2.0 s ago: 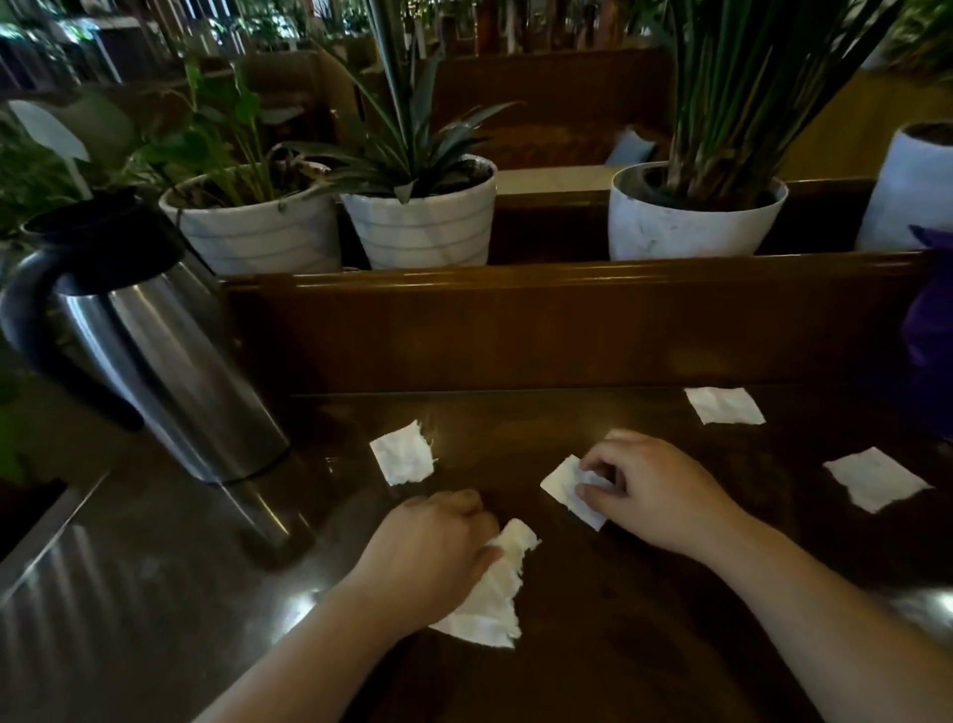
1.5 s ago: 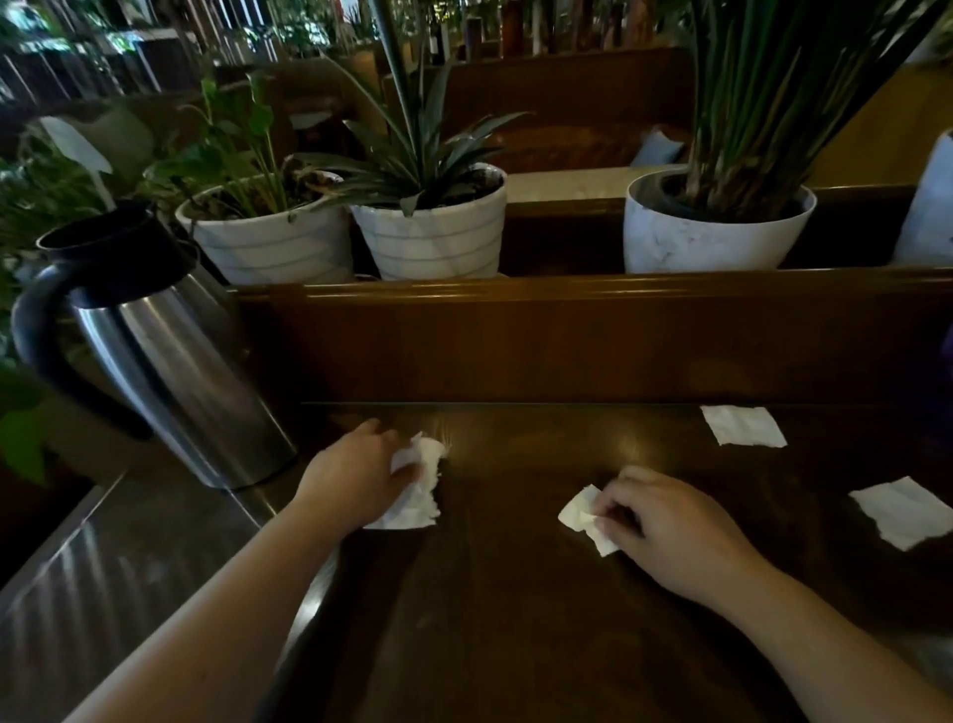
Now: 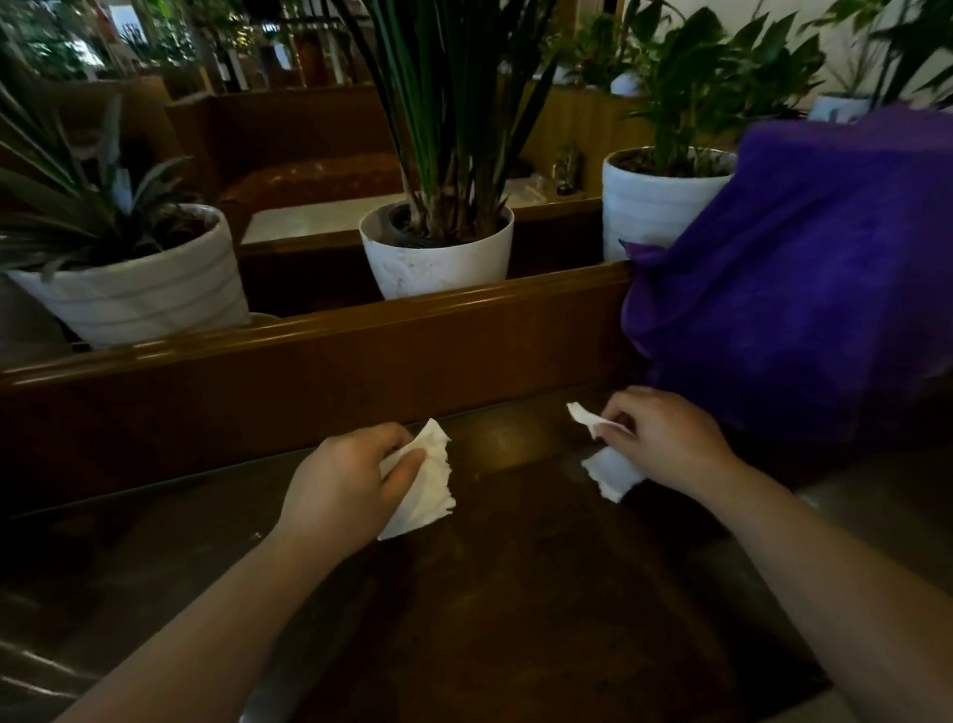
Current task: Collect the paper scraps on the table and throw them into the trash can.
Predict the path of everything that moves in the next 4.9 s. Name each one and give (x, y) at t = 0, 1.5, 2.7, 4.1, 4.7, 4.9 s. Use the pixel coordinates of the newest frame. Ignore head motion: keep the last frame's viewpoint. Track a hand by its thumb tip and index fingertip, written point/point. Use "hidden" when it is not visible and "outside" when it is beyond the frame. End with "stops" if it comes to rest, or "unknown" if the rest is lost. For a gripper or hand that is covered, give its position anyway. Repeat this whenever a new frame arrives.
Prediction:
large white paper scrap: (420, 483) outside outside hidden hidden hidden
small white paper scrap: (593, 420) outside outside hidden hidden hidden
left hand: (423, 446)/(425, 440) outside outside outside outside outside
right hand: (594, 424)/(599, 424) outside outside outside outside unknown

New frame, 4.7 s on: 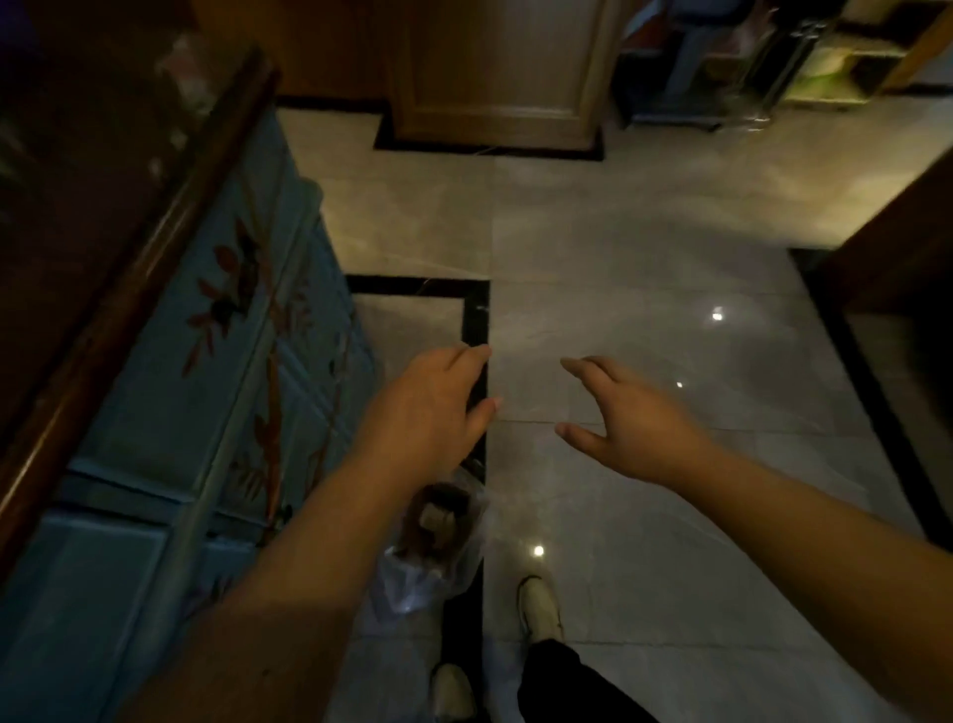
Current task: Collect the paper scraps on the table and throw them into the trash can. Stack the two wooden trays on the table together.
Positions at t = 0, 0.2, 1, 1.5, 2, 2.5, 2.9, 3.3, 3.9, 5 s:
left hand: (499, 392)/(485, 337) (625, 404)/(617, 329) outside outside outside outside outside outside outside outside
right hand: (555, 428)/(560, 355) (672, 442)/(698, 356) unknown

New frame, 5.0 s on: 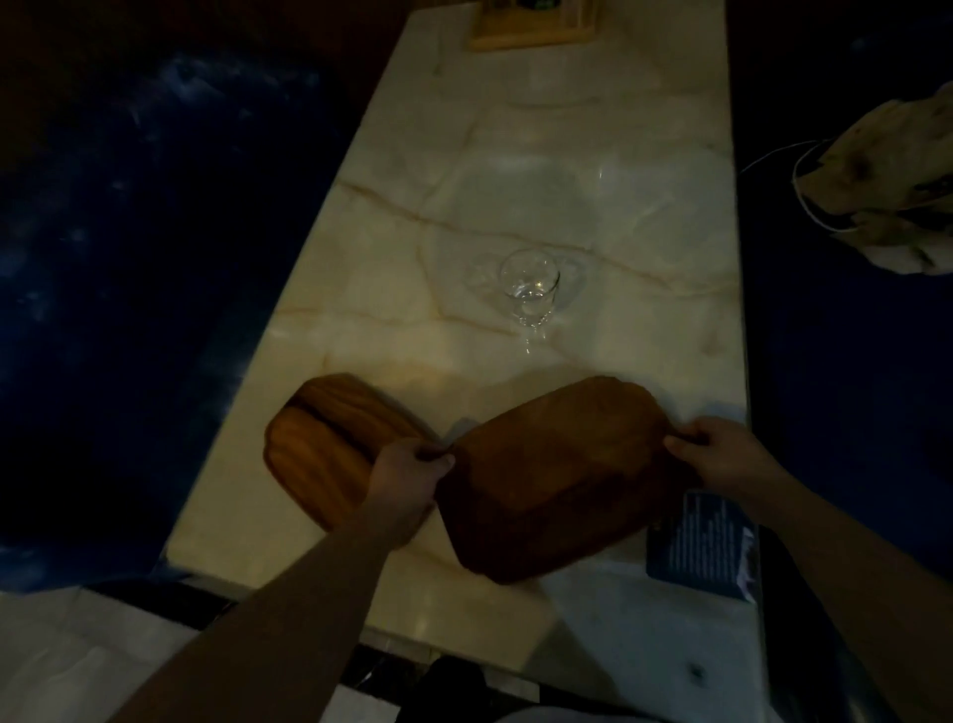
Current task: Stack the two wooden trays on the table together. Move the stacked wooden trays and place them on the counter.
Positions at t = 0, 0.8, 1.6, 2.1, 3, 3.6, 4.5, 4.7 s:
plain brown wooden tray: (558, 477) (356, 453) (349, 458) (337, 460) (359, 452) (251, 437) hidden hidden
left hand: (452, 456)/(448, 460) (314, 379)/(320, 375) (284, 423)/(277, 416) (272, 407)/(279, 403) (283, 411)/(295, 408) (110, 455)/(122, 424) unknown
right hand: (661, 438)/(666, 445) (440, 482)/(451, 497) (437, 454)/(454, 463) (422, 475)/(429, 493) (446, 464)/(470, 455) (393, 377)/(366, 358) unknown

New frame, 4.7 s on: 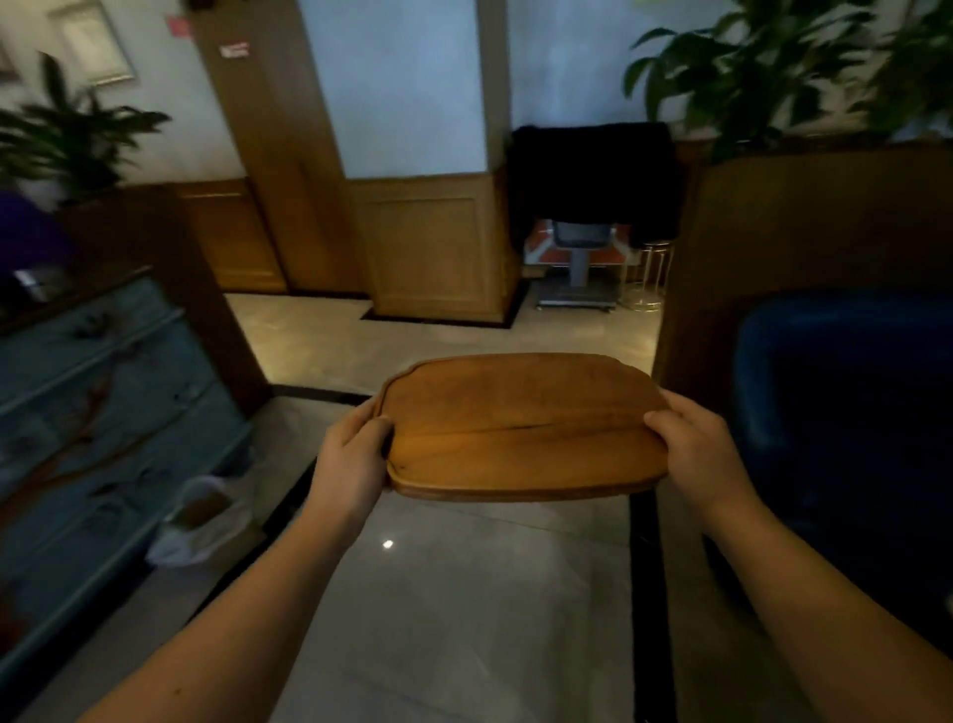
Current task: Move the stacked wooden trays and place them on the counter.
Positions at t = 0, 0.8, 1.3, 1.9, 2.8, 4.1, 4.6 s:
plain brown wooden tray: (523, 423) (83, 397) outside outside outside outside outside
left hand: (392, 414)/(420, 410) outside outside outside outside outside outside
right hand: (646, 408)/(615, 410) (179, 347)/(161, 356) outside outside outside outside outside

